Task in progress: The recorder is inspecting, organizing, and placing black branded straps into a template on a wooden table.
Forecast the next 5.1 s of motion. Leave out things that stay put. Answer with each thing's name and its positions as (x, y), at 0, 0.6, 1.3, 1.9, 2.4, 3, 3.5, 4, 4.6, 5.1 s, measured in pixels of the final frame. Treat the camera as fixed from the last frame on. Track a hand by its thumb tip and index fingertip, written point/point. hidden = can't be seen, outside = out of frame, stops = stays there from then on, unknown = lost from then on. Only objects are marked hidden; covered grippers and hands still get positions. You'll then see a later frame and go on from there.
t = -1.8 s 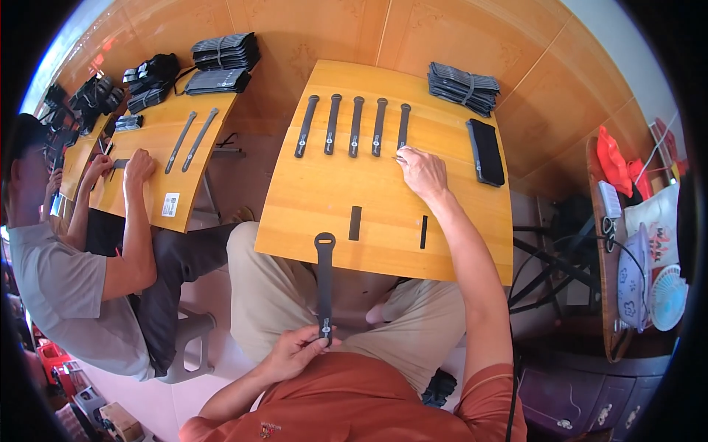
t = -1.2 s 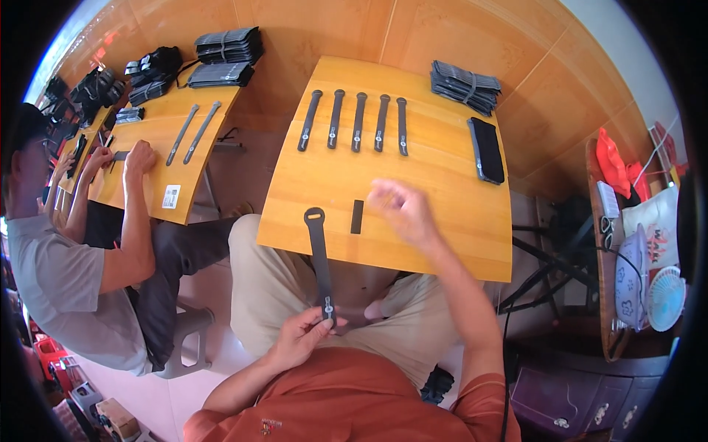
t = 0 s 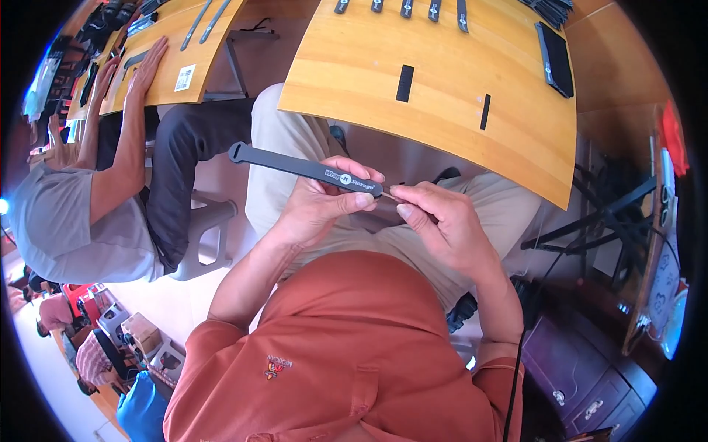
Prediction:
stack of black branded straps: (306, 169) (310, 174) (305, 198) (311, 212) (324, 240) (320, 245) (324, 241) (330, 238) (322, 212) (325, 175)
small thin metal blade tool: (391, 197) (393, 201) (389, 202) (386, 201) (386, 205) (387, 214) (381, 205) (384, 212) (388, 220) hidden
left hand: (366, 196)/(364, 174) (372, 198)/(373, 175) (374, 202)/(373, 183) (374, 204)/(372, 192) (379, 213)/(379, 198) (374, 216)/(378, 203) (371, 206)/(375, 196) (370, 203)/(376, 194) (378, 223)/(380, 213) (383, 218)/(380, 202)
right hand: (404, 208)/(397, 191) (404, 212)/(397, 196) (400, 215)/(397, 198) (395, 215)/(393, 191) (400, 222)/(395, 204) (397, 227)/(391, 211) (392, 218)/(390, 202) (387, 207)/(387, 184) (409, 227)/(391, 213) (401, 223)/(391, 207)

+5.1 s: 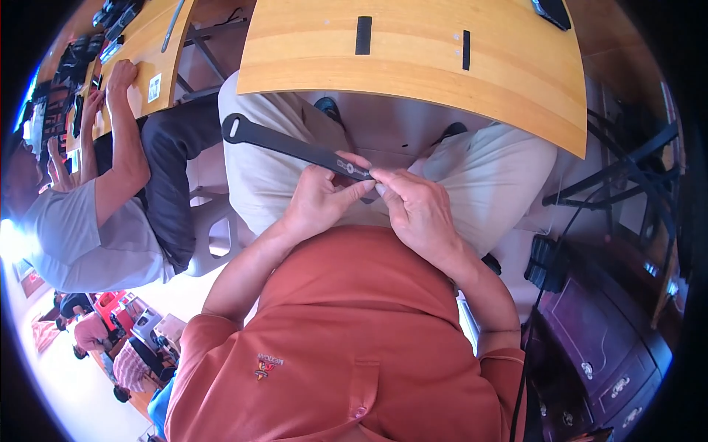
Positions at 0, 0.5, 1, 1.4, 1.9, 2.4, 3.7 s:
stack of black branded straps: (299, 149) (333, 168) (306, 141) (321, 144) (344, 134) (365, 125) (346, 105)
black branded strap: hidden hidden hidden hidden hidden (317, 145) outside
left hand: (369, 185)/(365, 168) (354, 199)/(361, 182) (358, 204)/(366, 197) (353, 216)/(365, 212) (345, 219)/(360, 209) (352, 215)/(354, 221) (346, 193)/(359, 190)
right hand: (388, 189)/(375, 173) (388, 198)/(374, 187) (366, 210)/(359, 192) (365, 210)/(360, 206) (350, 212)/(349, 192) (423, 102)/(418, 106) outside

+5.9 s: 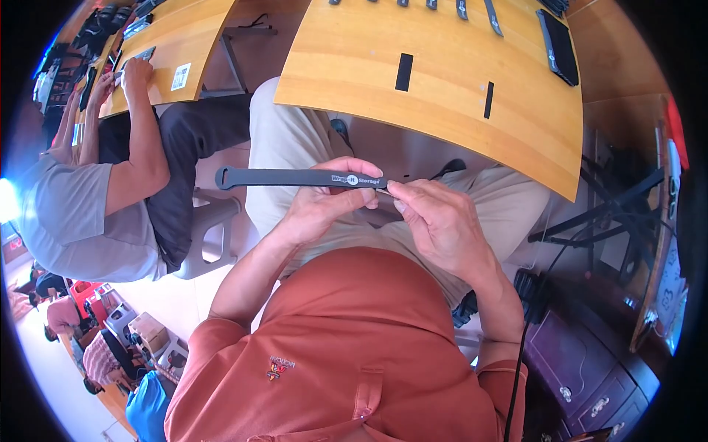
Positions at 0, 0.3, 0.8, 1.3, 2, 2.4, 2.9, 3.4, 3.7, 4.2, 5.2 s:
stack of black branded straps: (301, 178) (300, 184) (305, 217) (308, 238) (322, 256) (327, 252) (325, 211) (340, 176) (335, 176) (337, 175) (348, 150)
small thin metal blade tool: (385, 192) (384, 193) (379, 197) (374, 203) hidden hidden hidden (392, 212) hidden hidden (388, 216)
left hand: (370, 192)/(378, 174) (371, 195)/(376, 177) (371, 200)/(370, 188) (364, 208)/(363, 201) (369, 214)/(369, 211) (374, 212)/(371, 205) (379, 214)/(377, 199) (379, 216)/(379, 198) (378, 212)/(375, 201) (379, 210)/(377, 197) (373, 217)/(389, 209)
right hand: (407, 207)/(394, 185) (404, 209)/(391, 186) (402, 217)/(390, 192) (393, 225)/(383, 198) (387, 229)/(382, 200) (396, 219)/(383, 193) (401, 219)/(389, 202) (406, 220)/(395, 208) (404, 216)/(392, 199) (400, 217)/(390, 199) (407, 225)/(393, 213)

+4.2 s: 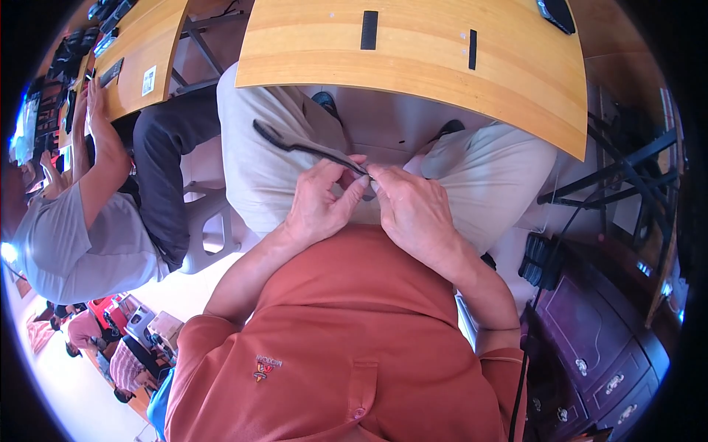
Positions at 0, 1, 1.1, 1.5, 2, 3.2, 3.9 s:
stack of black branded straps: (313, 150) (322, 123) (319, 117) (316, 124) (323, 122) (308, 134) (290, 155)
small thin metal blade tool: hidden (373, 188) (372, 188) (401, 188) (377, 204) (409, 179) (383, 195)
left hand: (363, 182)/(360, 168) (357, 191)/(375, 180) (359, 188)/(374, 175) (362, 190)/(373, 178) (362, 190)/(376, 180) (366, 190)/(379, 180) (360, 193)/(371, 178)
right hand: (386, 188)/(373, 170) (395, 197)/(380, 185) stops

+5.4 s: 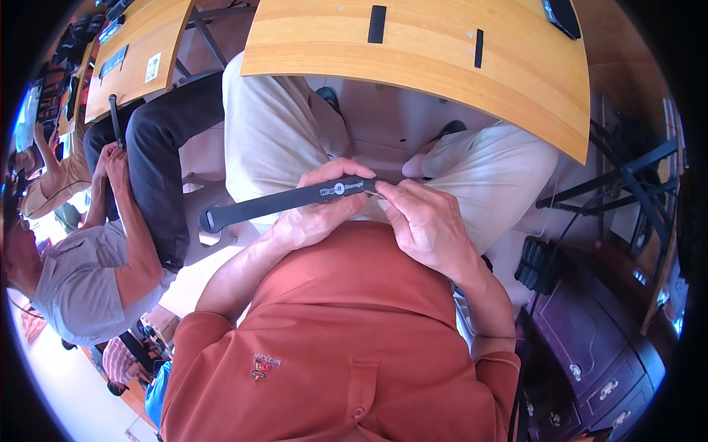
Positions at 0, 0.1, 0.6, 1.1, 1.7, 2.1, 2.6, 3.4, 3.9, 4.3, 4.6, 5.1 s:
stack of black branded straps: (288, 200) (288, 200) (282, 182) (281, 187) (282, 201) (284, 210) (291, 209) (301, 167) (323, 151) (333, 129) (334, 129) (337, 143)
left hand: (361, 198)/(368, 179) (357, 198)/(367, 178) (343, 183)/(362, 179) (345, 187)/(358, 186) (344, 195)/(359, 194) (347, 201)/(360, 199) (350, 200)/(363, 200) (365, 193)/(363, 177) (364, 203)/(366, 187) (371, 197)/(368, 180) (365, 192)/(366, 173) (363, 194)/(367, 175)
right hand: (391, 206)/(384, 184) (390, 208)/(382, 185) (386, 206)/(379, 185) (380, 209)/(374, 192) (385, 223)/(377, 197) (388, 228)/(381, 199) (388, 224)/(379, 195) (387, 201)/(376, 184) (395, 203)/(380, 192) (393, 197)/(383, 187) (390, 197)/(377, 186) (385, 200)/(378, 188)

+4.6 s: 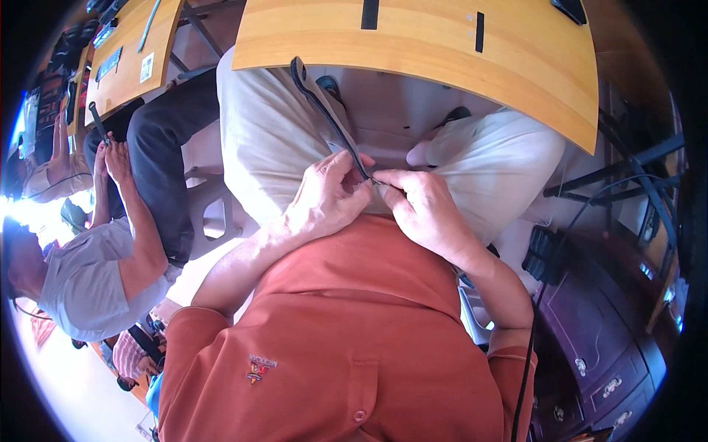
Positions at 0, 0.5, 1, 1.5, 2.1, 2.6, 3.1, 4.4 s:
stack of black branded straps: (332, 119) (335, 133) (336, 112) (317, 120) (318, 126) (317, 122) (336, 110) (386, 233)
small thin metal blade tool: (381, 183) (377, 184) (383, 186) (377, 200) (369, 216) (381, 192) (408, 181) hidden
left hand: (365, 183)/(366, 163) (363, 185)/(367, 165) (360, 187)/(369, 172) (359, 187)/(369, 177) (364, 194)/(378, 186) (365, 191)/(377, 184) (361, 201)/(353, 202) (350, 269)/(334, 271)

